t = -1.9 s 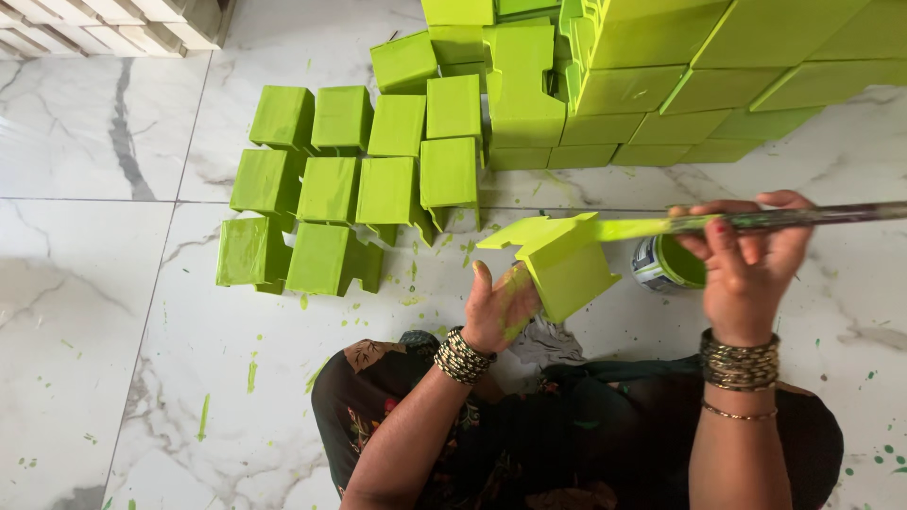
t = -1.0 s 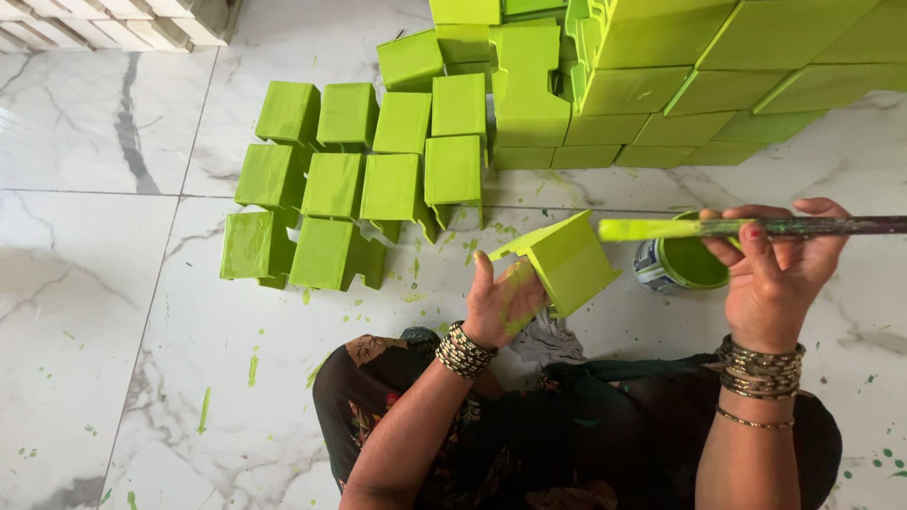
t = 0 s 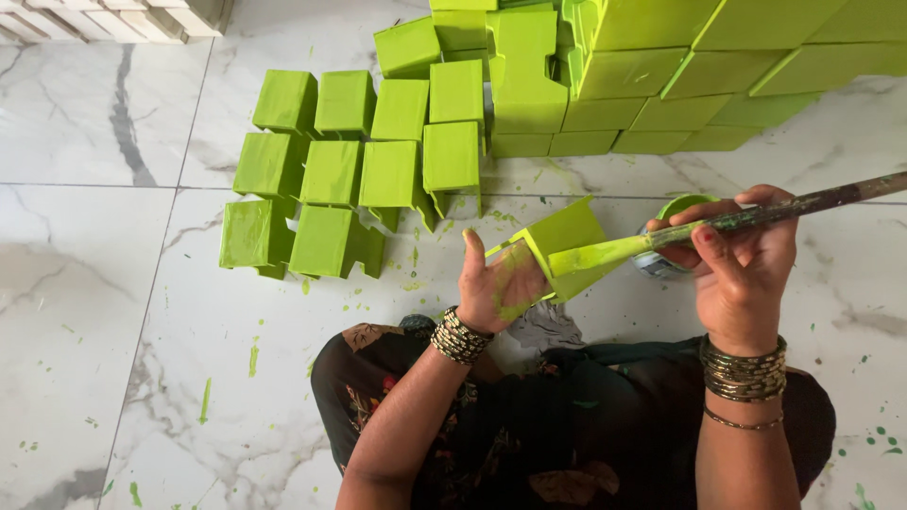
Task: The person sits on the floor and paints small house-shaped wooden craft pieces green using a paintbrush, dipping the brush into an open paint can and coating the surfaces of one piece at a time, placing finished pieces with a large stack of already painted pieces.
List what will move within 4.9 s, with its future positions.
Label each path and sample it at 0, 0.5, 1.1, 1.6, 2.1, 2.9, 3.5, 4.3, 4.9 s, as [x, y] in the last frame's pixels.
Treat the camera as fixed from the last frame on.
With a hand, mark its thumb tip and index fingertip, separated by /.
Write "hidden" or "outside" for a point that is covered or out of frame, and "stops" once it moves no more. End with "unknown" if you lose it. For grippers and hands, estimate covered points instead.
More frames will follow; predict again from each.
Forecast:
green house-shaped wooden piece: [561, 248] [572, 255] [575, 252] [570, 246] [571, 246] [561, 250] [567, 249] [555, 258] [552, 275]
long-handled paintbrush: [737, 221] [792, 245] [835, 235] [801, 262] [788, 296] [805, 314] [804, 311] [771, 388] [760, 485]
left hand: [465, 229]/[562, 227] [471, 239]/[573, 236] [461, 240]/[565, 233] [454, 240]/[557, 229] [454, 237]/[556, 225] [439, 235]/[548, 223] [449, 242]/[547, 230] [453, 254]/[556, 219] [487, 279]/[585, 263]
right hand: [702, 228]/[739, 205] [755, 252]/[796, 231] [806, 233]/[872, 216] [754, 262]/[813, 240] [744, 298]/[805, 272] [780, 310]/[858, 315] [776, 304]/[851, 286] [743, 375]/[828, 392] [660, 416]/[750, 434]

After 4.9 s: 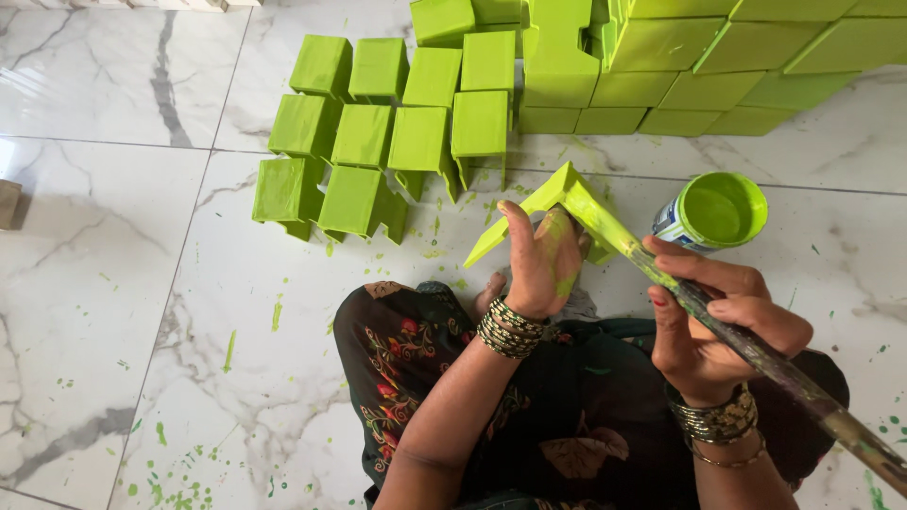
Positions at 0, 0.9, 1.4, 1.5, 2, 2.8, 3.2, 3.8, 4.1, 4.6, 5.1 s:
green house-shaped wooden piece: [563, 201] [550, 194] [560, 196] [561, 196] [562, 191] [580, 217] [577, 212] [582, 205] [582, 203] [582, 204] [574, 195]
long-handled paintbrush: [737, 337] [751, 349] [773, 366] [764, 373] [751, 372] [778, 285] [848, 226] [748, 282] [766, 297] [775, 302] [777, 324]
left hand: [502, 200]/[594, 193] [494, 194]/[581, 178] [474, 188]/[570, 162] [476, 187]/[574, 161] [475, 188]/[567, 158] [436, 195]/[556, 175] [436, 190]/[550, 172] [438, 188]/[552, 154] [439, 190]/[552, 154] [437, 194]/[549, 156] [426, 196]/[533, 151]
right hand: [654, 289]/[731, 296] [688, 313]/[768, 326] [705, 326]/[782, 340] [695, 328]/[771, 342] [677, 320]/[733, 333] [736, 271]/[801, 280] [834, 237]/outside [702, 258]/[763, 263] [731, 280]/[794, 289] [736, 279]/[794, 288] [736, 295]/[793, 310]

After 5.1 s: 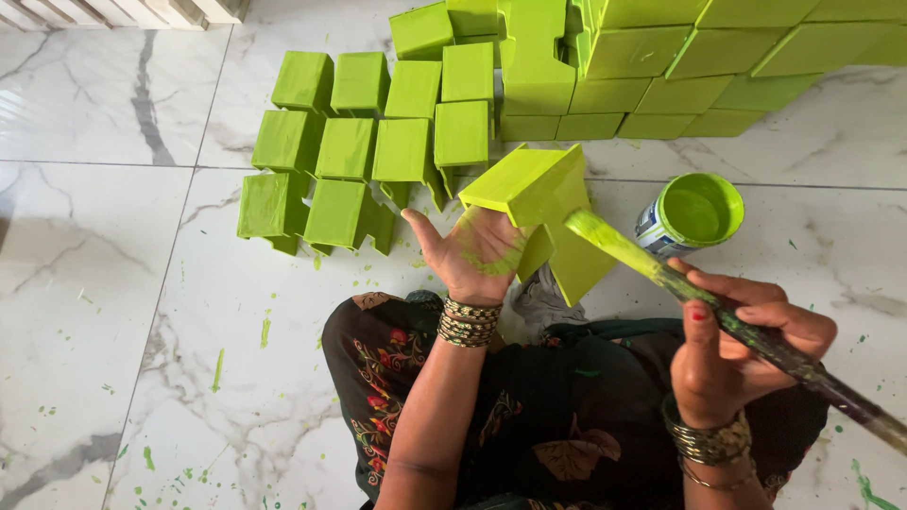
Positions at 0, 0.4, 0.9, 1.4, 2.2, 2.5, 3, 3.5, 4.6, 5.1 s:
green house-shaped wooden piece: [546, 207] [542, 205] [540, 203] [552, 210] [541, 204] [548, 210] [543, 192] [536, 187] [503, 178] [509, 180]
long-handled paintbrush: [740, 327] [740, 330] [724, 327] [720, 302] [742, 300] [729, 291] [693, 342] [675, 367] [652, 366] [669, 364]
left hand: [401, 213]/[504, 166] [398, 214]/[504, 173] [399, 213]/[499, 173] [411, 201]/[517, 170] [408, 196]/[500, 169] [415, 198]/[510, 172] [415, 197]/[507, 156] [405, 203]/[496, 151] [401, 221]/[481, 158] [397, 221]/[482, 155]
right hand: [700, 300]/[754, 313] [688, 295]/[741, 304] [664, 288]/[716, 296] [667, 263]/[719, 278] [701, 271]/[751, 285] [683, 260]/[734, 274] [638, 305]/[680, 302] [619, 320]/[657, 320] [604, 324]/[637, 330] [622, 320]/[662, 326]

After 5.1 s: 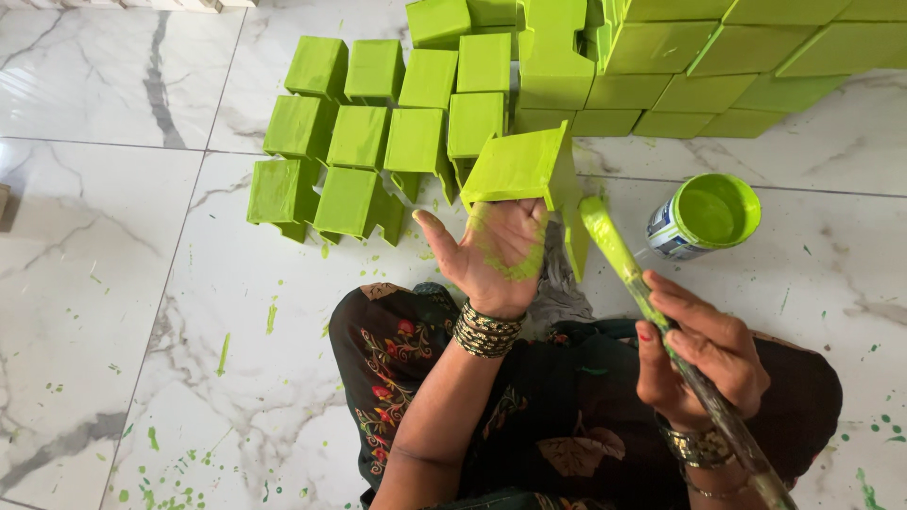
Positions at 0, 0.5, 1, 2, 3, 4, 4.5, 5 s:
green house-shaped wooden piece: [529, 176] [534, 180] [529, 176] [531, 169] [560, 169] [505, 161] [541, 187] [535, 201]
long-handled paintbrush: [690, 371] [700, 384] [686, 398] [689, 373] [847, 216] [860, 207] [897, 233] outside
left hand: [412, 215]/[501, 149] [419, 213]/[512, 147] [422, 210]/[509, 148] [427, 221]/[507, 148] [450, 178]/[526, 146] [425, 176]/[480, 145] [416, 180]/[511, 154] [402, 160]/[511, 147]
right hand: [641, 324]/[684, 332] [653, 352]/[698, 357] [639, 351]/[679, 361] [632, 321]/[671, 323] [781, 209]/[810, 206] [815, 214]/[839, 212] outside outside

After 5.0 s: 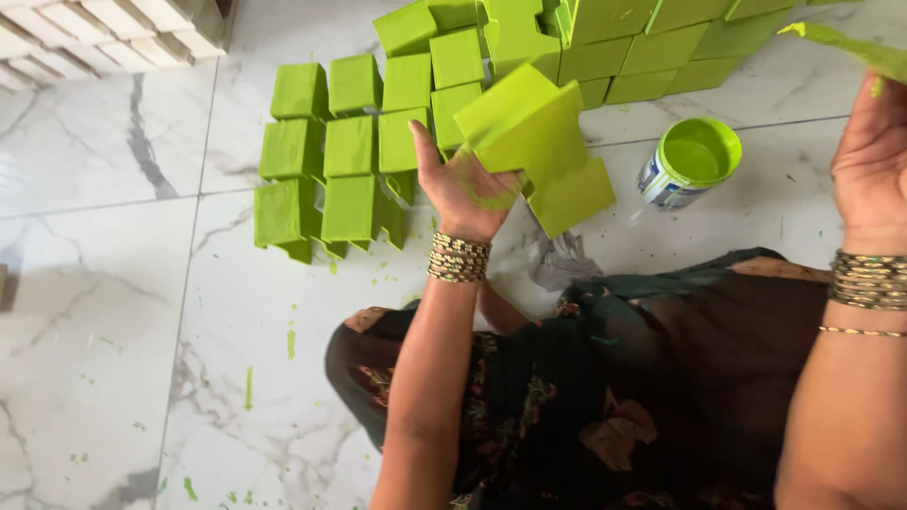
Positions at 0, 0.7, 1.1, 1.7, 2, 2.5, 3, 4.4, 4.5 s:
green house-shaped wooden piece: [536, 143] [537, 113] [573, 135] [567, 142] [572, 142] [563, 140] [558, 133] [536, 135] [536, 136]
long-handled paintbrush: [890, 61] [778, 26] [794, 27] [761, 49] [766, 36] [768, 34] [773, 41] [796, 20] [797, 18]
left hand: [408, 126]/[505, 100] [436, 108]/[516, 93] [473, 110]/[557, 105] [475, 113]/[555, 110] [475, 114]/[558, 111] [474, 111]/[551, 108] [470, 112]/[546, 110] [451, 115]/[523, 96] [451, 115]/[523, 97]
right hand: outside [790, 28]/[801, 14] [798, 26]/[812, 18] [757, 54]/[782, 35] [752, 46]/[787, 22] [749, 44]/[791, 23] [724, 56]/[770, 28] [738, 31]/[772, 17] [748, 27]/[785, 12]

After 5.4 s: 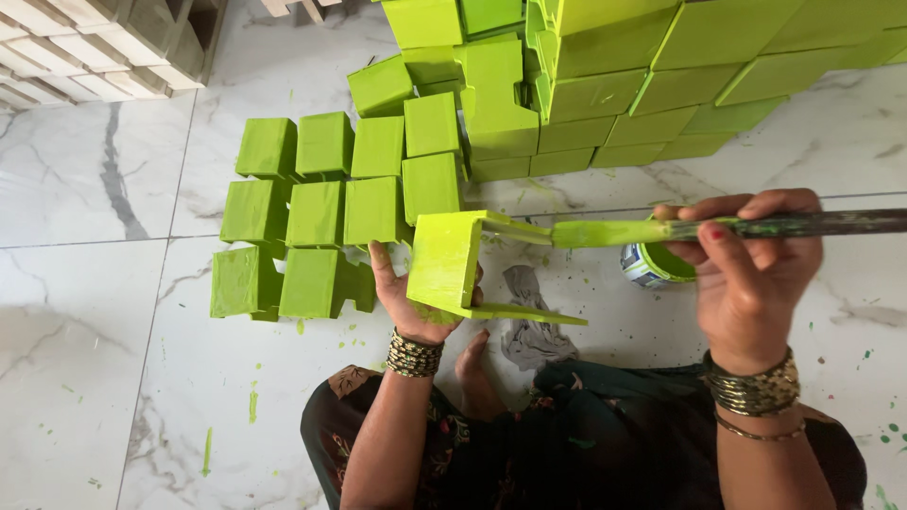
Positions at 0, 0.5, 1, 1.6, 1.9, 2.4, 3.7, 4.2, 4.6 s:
green house-shaped wooden piece: [461, 265] [449, 264] [461, 261] [478, 263] [481, 272] [491, 269] [483, 253] [490, 255] [489, 258]
long-handled paintbrush: [744, 227] [817, 223] [770, 212] [839, 220] [828, 225] [766, 238] [725, 369] [700, 412] [690, 435]
left hand: [366, 250]/[456, 238] [353, 255]/[440, 250] [367, 250]/[448, 237] [385, 246]/[465, 234] [386, 251]/[472, 242] [396, 250]/[475, 232] [382, 249]/[449, 226] stops
right hand: [714, 222]/[748, 214] [776, 215]/[822, 211] [724, 222]/[730, 219] [775, 226]/[790, 224] [821, 217]/[852, 220] [709, 238]/[759, 229] [663, 346]/[725, 349] [623, 361]/[693, 369] [604, 364]/[664, 375]

